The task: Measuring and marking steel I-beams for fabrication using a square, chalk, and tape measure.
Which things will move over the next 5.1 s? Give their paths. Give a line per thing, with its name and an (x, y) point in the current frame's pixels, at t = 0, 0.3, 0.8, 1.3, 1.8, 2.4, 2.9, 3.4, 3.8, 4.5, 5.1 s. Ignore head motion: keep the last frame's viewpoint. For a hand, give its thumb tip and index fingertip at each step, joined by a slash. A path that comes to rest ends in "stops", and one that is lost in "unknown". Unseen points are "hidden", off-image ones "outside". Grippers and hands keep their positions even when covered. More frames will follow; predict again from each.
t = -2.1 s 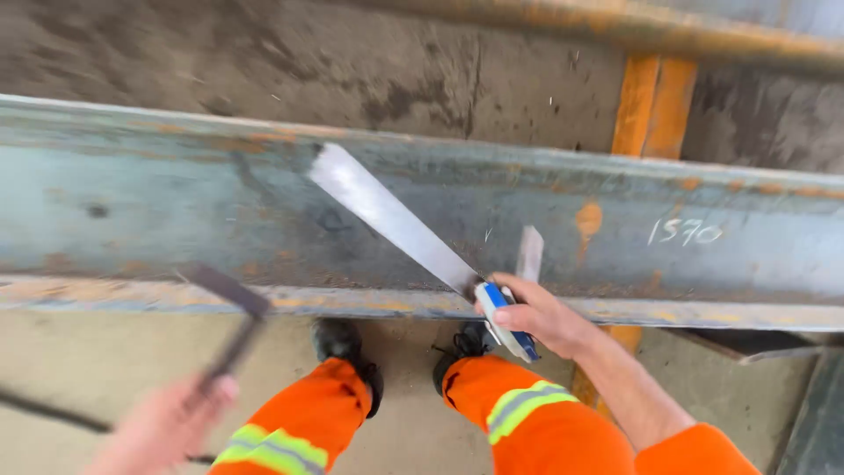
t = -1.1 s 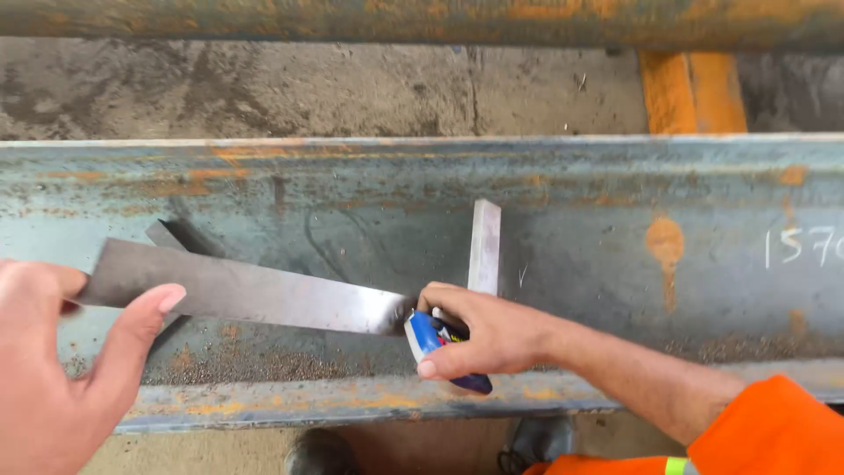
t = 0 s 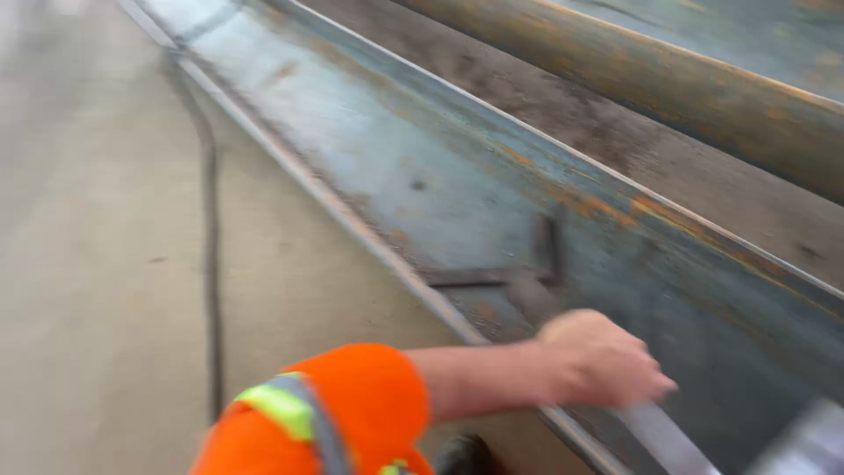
large steel try square: (659, 435) (624, 407) outside outside (639, 472) outside outside outside outside outside outside
left hand: (647, 389)/(626, 395) (536, 328)/(537, 312) (620, 409)/(576, 394) outside (540, 389)/(516, 377) outside outside/(661, 462) (651, 461)/(662, 451) (632, 447)/(639, 448) (579, 458)/(604, 438) (547, 418)/(560, 414)
right hand: (781, 423)/(746, 368) (727, 471)/(711, 422) outside outside outside outside outside outside outside outside outside

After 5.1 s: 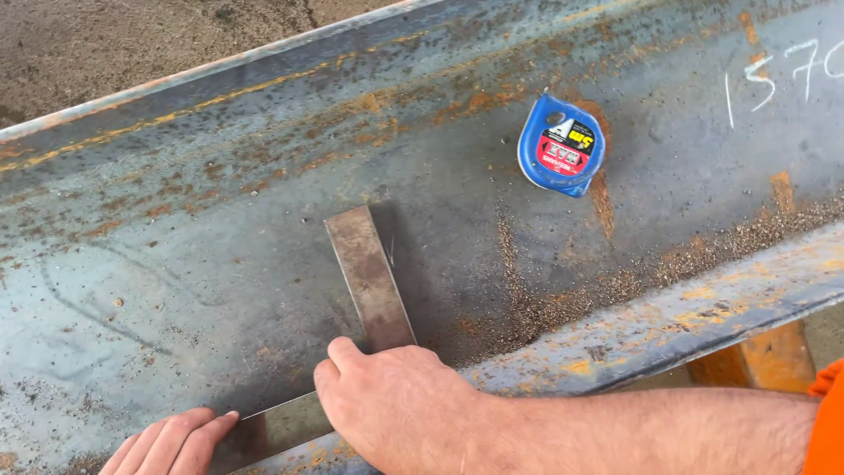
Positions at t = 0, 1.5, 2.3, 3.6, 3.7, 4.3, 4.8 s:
large steel try square: (301, 420) (330, 397) (330, 399) (337, 402) (335, 397) (332, 394) (316, 448)
white chalk stick: hidden (406, 196) (431, 313) (464, 372) (466, 373) (434, 298) (423, 275)
left hand: (210, 441)/(225, 416) (216, 449)/(230, 400) (217, 444)/(231, 403) (220, 455)/(231, 405) (218, 457)/(232, 402) outside/(234, 392) outside
right hand: (370, 426)/(353, 391) (402, 203)/(403, 189) (418, 325)/(436, 321) (465, 395)/(477, 386) (472, 391)/(484, 383) (445, 285)/(431, 295) (435, 392)/(375, 382)

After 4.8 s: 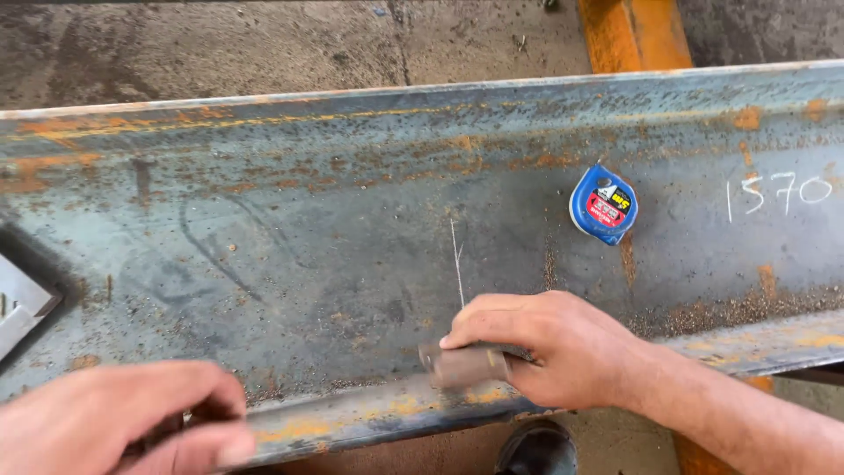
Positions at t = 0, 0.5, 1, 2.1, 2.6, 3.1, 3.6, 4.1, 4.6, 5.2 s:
large steel try square: (389, 396) (352, 209) (376, 139) (329, 152) (339, 151) (340, 154) (340, 154) (354, 157) stops
white chalk stick: (487, 278) (477, 265) hidden hidden hidden (433, 191) (435, 198) hidden hidden hidden
left hand: (227, 440)/(226, 413) (315, 233)/(322, 181) (329, 164)/(342, 121) (299, 178)/(302, 143) (308, 175)/(309, 143) (298, 176)/(310, 142) (295, 175)/(312, 141) (304, 181)/(321, 152) stops
right hand: (491, 365)/(449, 346) (432, 277)/(453, 254) (444, 213)/(483, 167) (395, 233)/(423, 180) (389, 212)/(437, 163) (390, 214)/(435, 161) (395, 210)/(447, 161) (389, 193)/(433, 162) (397, 198)/(435, 144) (395, 198)/(435, 138)

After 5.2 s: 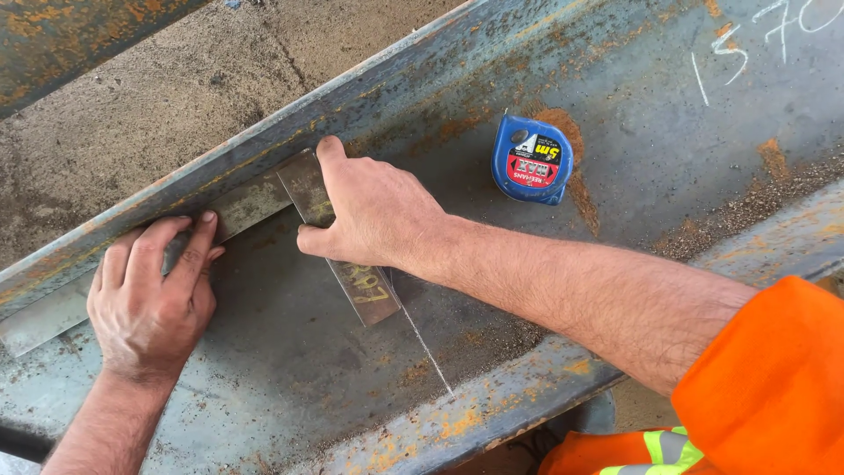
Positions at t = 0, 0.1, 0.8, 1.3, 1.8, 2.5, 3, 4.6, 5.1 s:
large steel try square: (251, 206) (250, 207) (248, 206) (253, 202) (255, 202) (254, 203) (257, 199) (190, 234) (190, 234)
white chalk stick: hidden hidden (345, 138) (327, 153) hidden hidden (334, 156) (614, 60) (618, 51)
right hand: (307, 239)/(336, 147) (306, 240)/(334, 147) (328, 131)/(348, 121) (331, 162)/(338, 156) (325, 178)/(340, 170) (420, 353)/(435, 343) (326, 161)/(339, 157) (637, 82)/(618, 51) (639, 90)/(611, 43)

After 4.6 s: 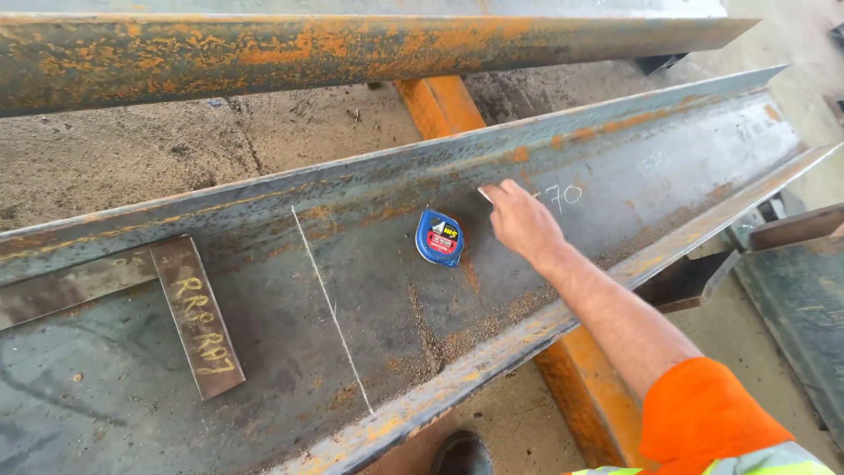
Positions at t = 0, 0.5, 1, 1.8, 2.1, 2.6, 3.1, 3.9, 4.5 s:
right hand: (498, 207)/(487, 189) (499, 212)/(483, 185) (493, 223)/(477, 204) (510, 215)/(493, 198) (513, 214)/(497, 196) (507, 206)/(486, 187) (474, 211)/(471, 208) (510, 213)/(489, 198) (502, 209)/(482, 197)

